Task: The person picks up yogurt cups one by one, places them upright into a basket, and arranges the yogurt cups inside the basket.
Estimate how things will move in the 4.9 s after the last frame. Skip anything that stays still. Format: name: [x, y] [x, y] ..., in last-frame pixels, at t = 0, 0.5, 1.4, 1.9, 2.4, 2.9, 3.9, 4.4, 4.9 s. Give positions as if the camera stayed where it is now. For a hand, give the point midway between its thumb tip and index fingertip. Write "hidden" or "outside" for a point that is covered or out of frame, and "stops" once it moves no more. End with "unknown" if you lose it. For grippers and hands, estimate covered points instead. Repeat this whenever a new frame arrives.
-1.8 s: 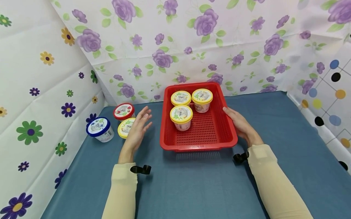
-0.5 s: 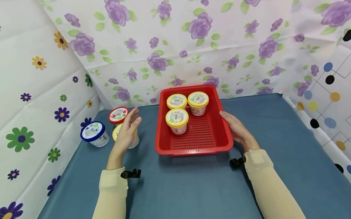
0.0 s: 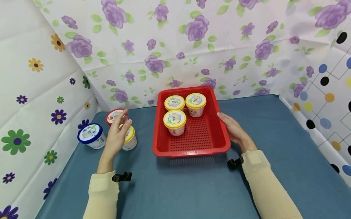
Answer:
left hand: [129, 114] [128, 117] [123, 125] unknown

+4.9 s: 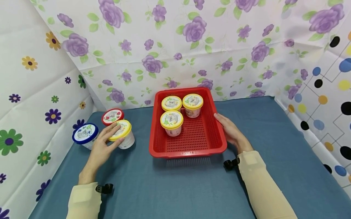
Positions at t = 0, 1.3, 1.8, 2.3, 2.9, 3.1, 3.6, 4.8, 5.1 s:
yogurt cup with yellow lid: [122, 134] [124, 126] [126, 122] [128, 119] [136, 111] [139, 108] [148, 101] [164, 98] [169, 99]
left hand: [122, 131] [124, 123] [125, 119] [127, 116] [136, 110] [140, 107] [148, 101] [163, 98] [168, 97]

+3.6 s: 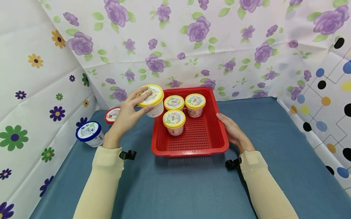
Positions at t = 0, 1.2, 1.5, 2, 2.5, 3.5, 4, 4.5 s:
yogurt cup with yellow lid: [151, 100] [167, 97] [173, 98] [181, 96] [187, 97] [199, 112] [198, 116] [199, 119]
left hand: [151, 100] [166, 97] [172, 96] [181, 94] [188, 94] [201, 109] [201, 114] [201, 117]

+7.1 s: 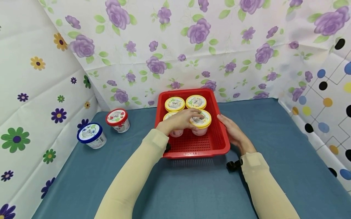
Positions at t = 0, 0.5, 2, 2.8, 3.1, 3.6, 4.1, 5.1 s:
left hand: [199, 124] [199, 123] [188, 103] [170, 100] [163, 102] [151, 106] [146, 110] [136, 111]

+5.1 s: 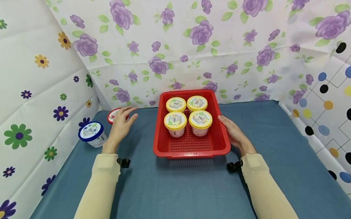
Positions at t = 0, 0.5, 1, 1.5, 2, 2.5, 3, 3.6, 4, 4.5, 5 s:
left hand: [137, 111] [134, 112] [129, 112] [128, 113] [128, 114] stops

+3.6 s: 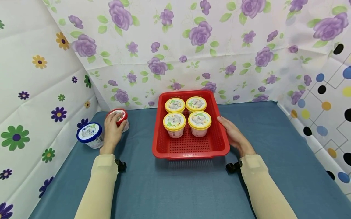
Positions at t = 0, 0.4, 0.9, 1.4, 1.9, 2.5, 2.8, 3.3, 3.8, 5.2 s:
yogurt cup with red lid: [118, 120] [118, 120] [118, 120] [120, 120] [121, 120] [124, 119] [126, 117] [132, 112] [141, 103] [167, 106]
left hand: [124, 117] [124, 117] [125, 117] [126, 117] [126, 118] [127, 116] [127, 113] [133, 110] [141, 104] [166, 107]

